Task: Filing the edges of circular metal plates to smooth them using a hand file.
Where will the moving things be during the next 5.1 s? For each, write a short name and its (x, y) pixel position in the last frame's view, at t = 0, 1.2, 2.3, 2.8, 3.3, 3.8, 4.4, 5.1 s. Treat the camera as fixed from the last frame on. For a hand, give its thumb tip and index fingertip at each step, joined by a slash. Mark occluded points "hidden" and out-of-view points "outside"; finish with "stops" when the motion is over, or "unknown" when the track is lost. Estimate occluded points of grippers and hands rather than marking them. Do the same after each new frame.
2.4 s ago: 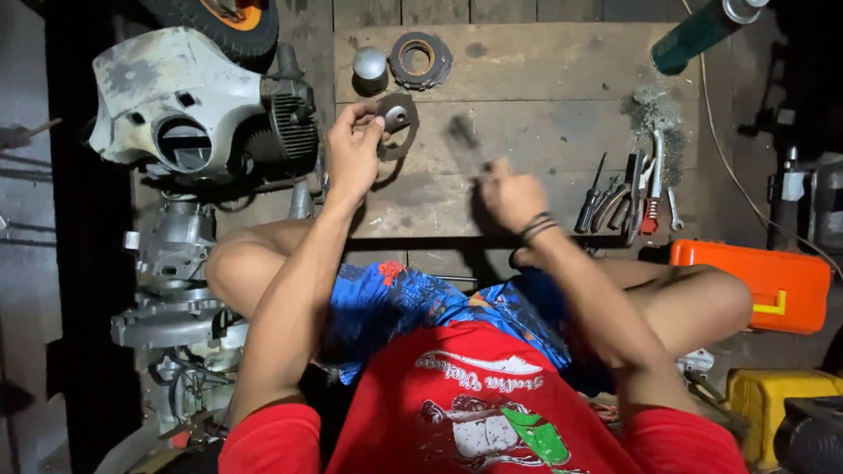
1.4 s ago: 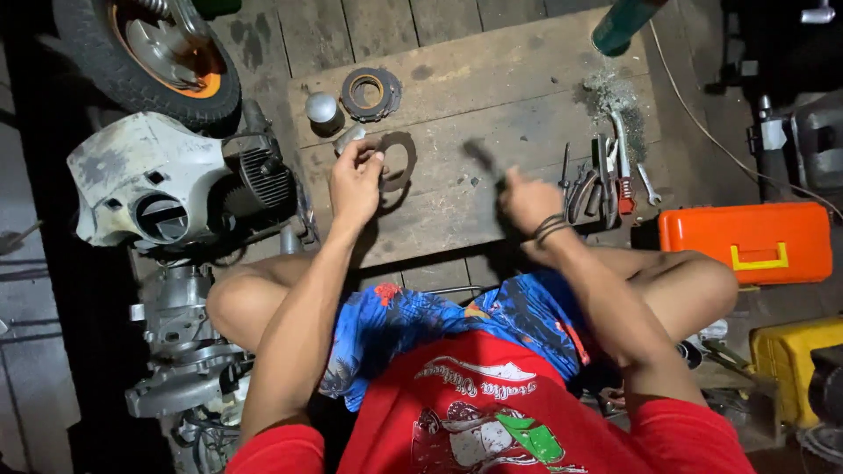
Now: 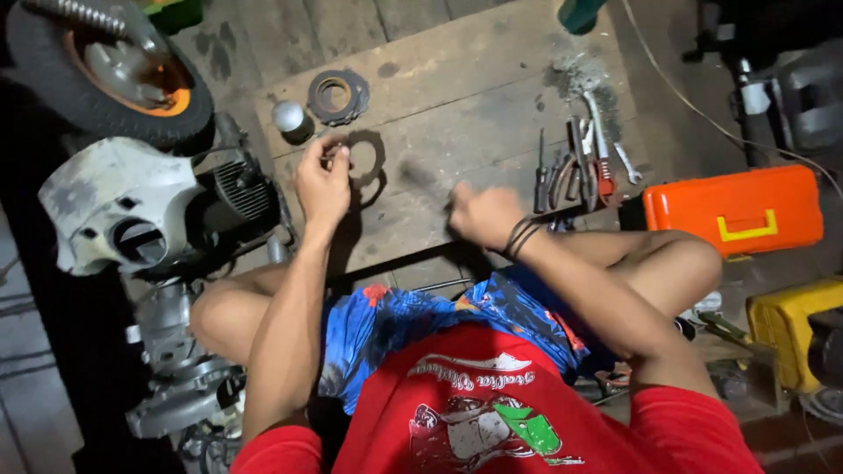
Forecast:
dark metal ring plate: (360, 161) (371, 170) (343, 162) (354, 165) (364, 172) (370, 175) (332, 131) (331, 152)
small dark hand brush: (429, 187) (430, 151) (454, 97) (528, 85) (543, 110) (582, 109) (519, 70) (451, 147)
left hand: (342, 153)/(340, 139) (359, 163)/(360, 150) (340, 164)/(338, 152) (352, 165)/(351, 157) (359, 169)/(357, 160) (365, 170)/(362, 162) (305, 137)/(295, 112) (302, 149)/(294, 132)
right hand: (458, 212)/(471, 199) (457, 183)/(466, 170) (469, 136)/(483, 123) (528, 118)/(548, 95) (563, 118)/(569, 126) (592, 134)/(592, 127) (549, 113)/(569, 108) (496, 173)/(493, 142)

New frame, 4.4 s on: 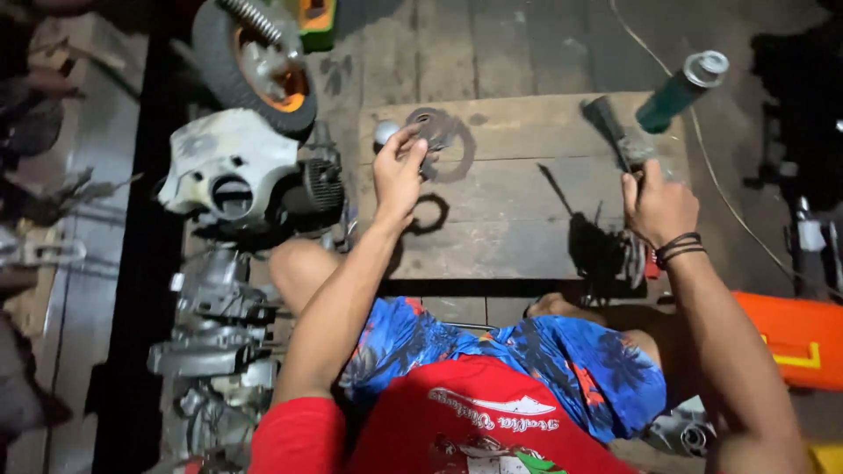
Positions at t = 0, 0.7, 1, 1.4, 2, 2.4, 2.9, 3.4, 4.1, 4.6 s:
dark metal ring plate: (443, 147) (435, 165) (480, 185) (520, 158) (491, 155) (494, 162) (490, 168) (480, 215) (476, 201) (468, 190)
small dark hand brush: (610, 134) (533, 188) (525, 187) stops
thin black-handled file: (595, 227) (595, 227) (595, 227) (595, 227) (595, 227) (595, 227) (595, 227) (595, 227) (586, 213) (556, 166)
left hand: (421, 146)/(419, 127) (413, 157)/(411, 143) (463, 171)/(464, 158) (452, 163)/(452, 149) (464, 167)/(468, 161) (466, 170)/(471, 163) (467, 175)/(468, 175) (482, 193)/(478, 201) (475, 183)/(475, 189) (463, 167)/(467, 170)
right hand: (627, 181)/(646, 181) (565, 223)/(568, 198) (532, 184)/(532, 170) (551, 170)/(555, 160) (509, 184)/(516, 173) (527, 164)/(530, 157) (520, 174)/(524, 167) (516, 203)/(519, 195) (579, 236)/(595, 220) (559, 180)/(554, 157)

